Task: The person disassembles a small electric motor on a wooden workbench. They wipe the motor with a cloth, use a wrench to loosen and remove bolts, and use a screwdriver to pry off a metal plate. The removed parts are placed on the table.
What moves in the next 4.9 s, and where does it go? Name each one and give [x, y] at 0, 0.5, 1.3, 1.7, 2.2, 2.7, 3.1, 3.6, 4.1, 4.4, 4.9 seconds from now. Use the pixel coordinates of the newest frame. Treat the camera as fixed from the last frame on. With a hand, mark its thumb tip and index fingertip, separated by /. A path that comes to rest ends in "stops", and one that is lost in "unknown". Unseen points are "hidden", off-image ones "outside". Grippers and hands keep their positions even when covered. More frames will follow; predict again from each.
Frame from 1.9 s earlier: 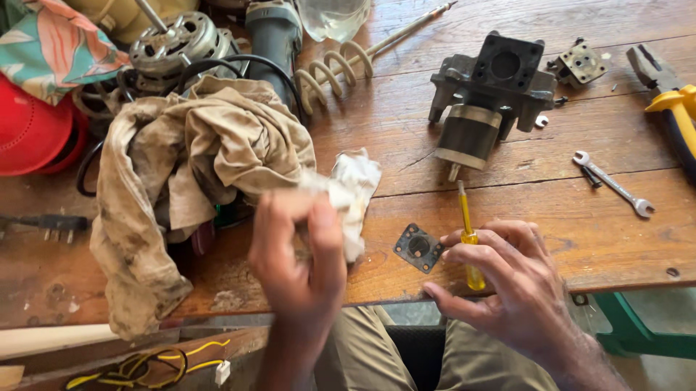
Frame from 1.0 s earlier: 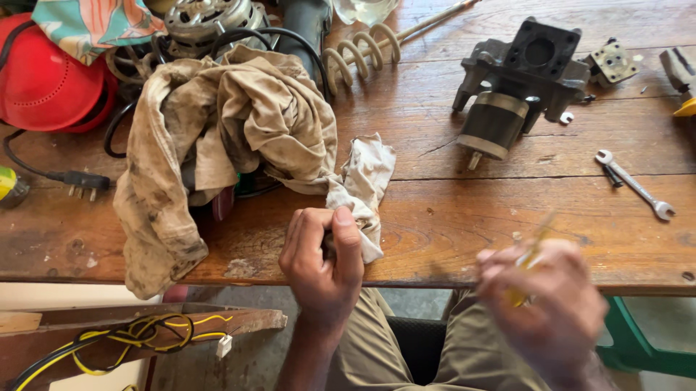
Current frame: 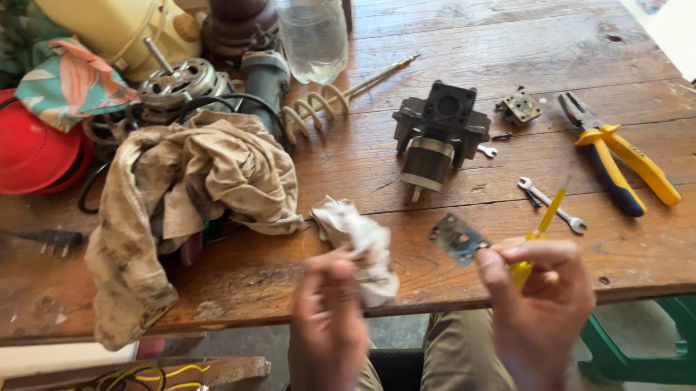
small white cloth: [359, 248] [375, 242] [364, 244] [381, 258] [355, 262] [353, 240] [380, 221] [383, 232] [390, 240] [391, 238] [390, 228]
square metal plate with holes: [459, 239] [445, 251] [425, 268] [424, 253] [466, 240] [502, 206] [508, 209] [506, 211] [535, 178] [530, 94] [525, 100]
yellow screwdriver: [537, 234] [477, 252] [484, 261] [482, 245] [539, 237] [581, 205] [595, 203] [603, 207] [647, 175] [609, 60] [614, 41]
left hand: [336, 269]/[361, 261] [405, 294]/[416, 261] [409, 287]/[403, 261] [387, 281]/[407, 266] [333, 270]/[345, 261] [361, 276]/[361, 243] [392, 253]/[388, 230] [380, 260]/[382, 243] [411, 272]/[401, 253] [414, 267]/[403, 248] [415, 248]/[403, 236]
right hand: [488, 258]/[513, 253] [437, 280]/[455, 272] [444, 279]/[465, 277] [462, 268]/[486, 260] [499, 257]/[528, 264] [529, 216]/[561, 221] [536, 219]/[571, 222] [545, 218]/[578, 221] [589, 179]/[618, 182] [569, 83]/[583, 67] [574, 61]/[587, 47]

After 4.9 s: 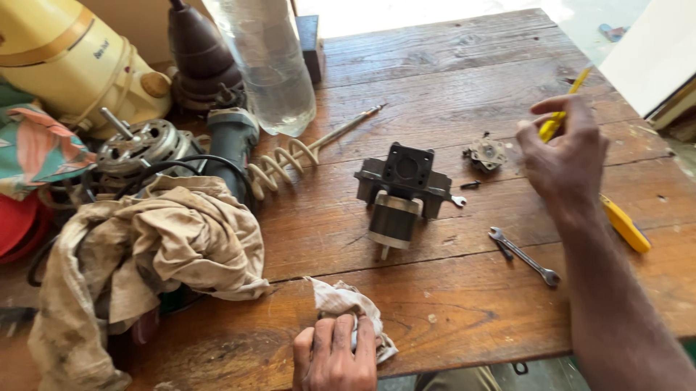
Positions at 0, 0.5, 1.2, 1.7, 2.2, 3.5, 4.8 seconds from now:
small white cloth: [348, 310] [322, 158] [340, 129] [345, 109] [331, 123] [320, 140] [294, 122]
yellow screwdriver: [563, 109] [545, 99] [494, 89] [496, 101] [436, 162] [411, 141] [500, 167]
dark motor assembly with rotor: [400, 195] [400, 195] [402, 180] [405, 164] [389, 166] [370, 162] [351, 159]
left hand: [375, 332]/[361, 318] [337, 172]/[331, 166] [336, 144]/[342, 128] [357, 136]/[343, 109] [353, 151]/[332, 119] [341, 163]/[324, 140] [287, 120]/[302, 122]
right hand: [527, 126]/[538, 113] [502, 113]/[521, 89] [474, 87]/[488, 81] [478, 99]/[495, 97] [437, 127]/[463, 134] [392, 112]/[409, 114] [467, 182]/[482, 165]

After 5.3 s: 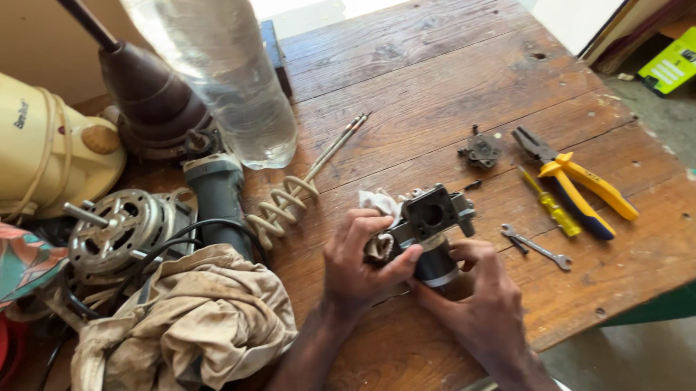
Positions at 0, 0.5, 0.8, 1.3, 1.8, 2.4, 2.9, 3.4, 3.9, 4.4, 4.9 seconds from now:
small white cloth: [378, 223] [380, 219] [380, 220] [371, 220] [364, 221] [371, 221] [364, 219] [353, 220] stops
dark motor assembly with rotor: [431, 232] [431, 227] [432, 228] [426, 226] [418, 218] [423, 222] [418, 217] [406, 213] stops
left hand: [419, 247]/[387, 222] [421, 243]/[387, 221] [422, 244]/[388, 221] [416, 239]/[380, 221] [407, 233]/[372, 224] [416, 236]/[377, 227] [404, 228]/[370, 221] [387, 221]/[359, 222] [386, 222]/[359, 223] [389, 225]/[361, 224] [393, 227]/[362, 223]
right hand: [417, 283]/[460, 247] [429, 277]/[461, 242] [437, 272]/[468, 239] [417, 279]/[462, 248] [427, 266]/[462, 238] [418, 276]/[459, 238] [423, 282]/[465, 253] [421, 273]/[459, 227] [418, 271]/[458, 226] [431, 265]/[460, 219] [422, 277]/[453, 249]

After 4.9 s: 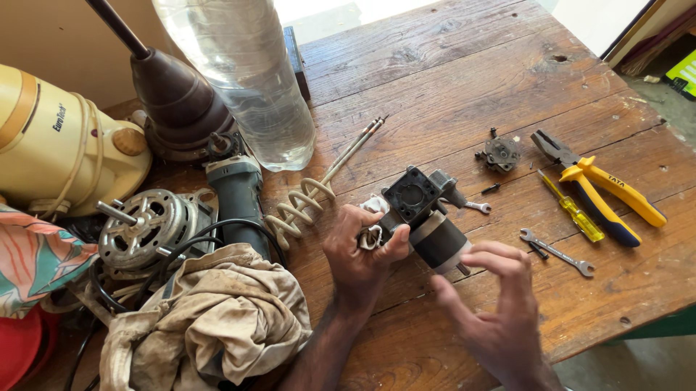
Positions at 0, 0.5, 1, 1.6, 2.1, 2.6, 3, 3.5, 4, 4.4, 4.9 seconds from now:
right hand: [439, 281]/[471, 253] [439, 271]/[471, 235] [439, 272]/[476, 232] [447, 275]/[487, 233] [444, 277]/[479, 237] [445, 277]/[481, 236] [445, 276]/[482, 244] [452, 268]/[483, 237] [455, 269]/[483, 234] [442, 280]/[480, 238] [452, 272]/[487, 238]

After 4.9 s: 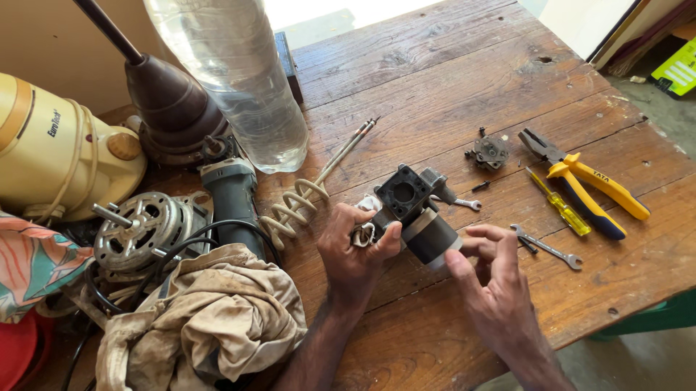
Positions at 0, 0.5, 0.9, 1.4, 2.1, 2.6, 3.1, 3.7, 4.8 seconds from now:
small white cloth: [365, 220] [366, 221] [368, 222] [367, 224] [368, 225] [386, 230] [385, 223] [429, 276] [376, 249]
dark motor assembly with rotor: [418, 214] [420, 215] [420, 216] [419, 215] [419, 216] [438, 227] [435, 219] [417, 218] [437, 260]
left hand: [402, 225]/[371, 223] [404, 227]/[372, 223] [405, 227]/[374, 222] [403, 227]/[371, 223] [405, 229]/[372, 224] [432, 245]/[395, 232] [433, 242]/[395, 229] [461, 263]/[440, 253] [388, 258]/[386, 249]
right hand: [442, 263]/[475, 230] [443, 267]/[477, 228] [452, 257]/[477, 231] [445, 262]/[470, 230] [442, 268]/[466, 230] [456, 266]/[479, 237] [433, 274]/[472, 223] [486, 235]/[496, 219] [463, 306]/[484, 283]

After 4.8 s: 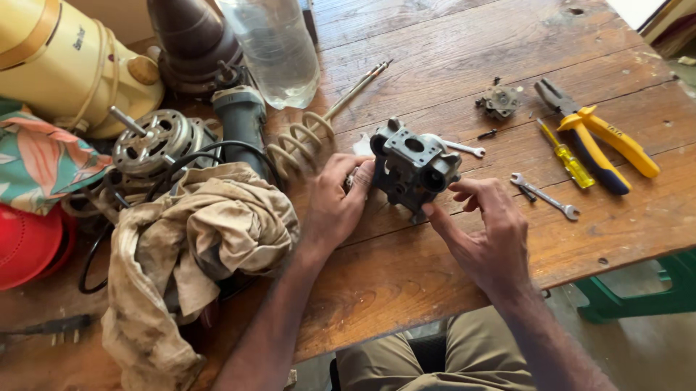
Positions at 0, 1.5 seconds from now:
dark motor assembly with rotor: [413, 166] [447, 141]
left hand: [368, 163]/[370, 160] [414, 160]/[429, 118]
right hand: [431, 206]/[454, 187] [470, 148]/[471, 136]

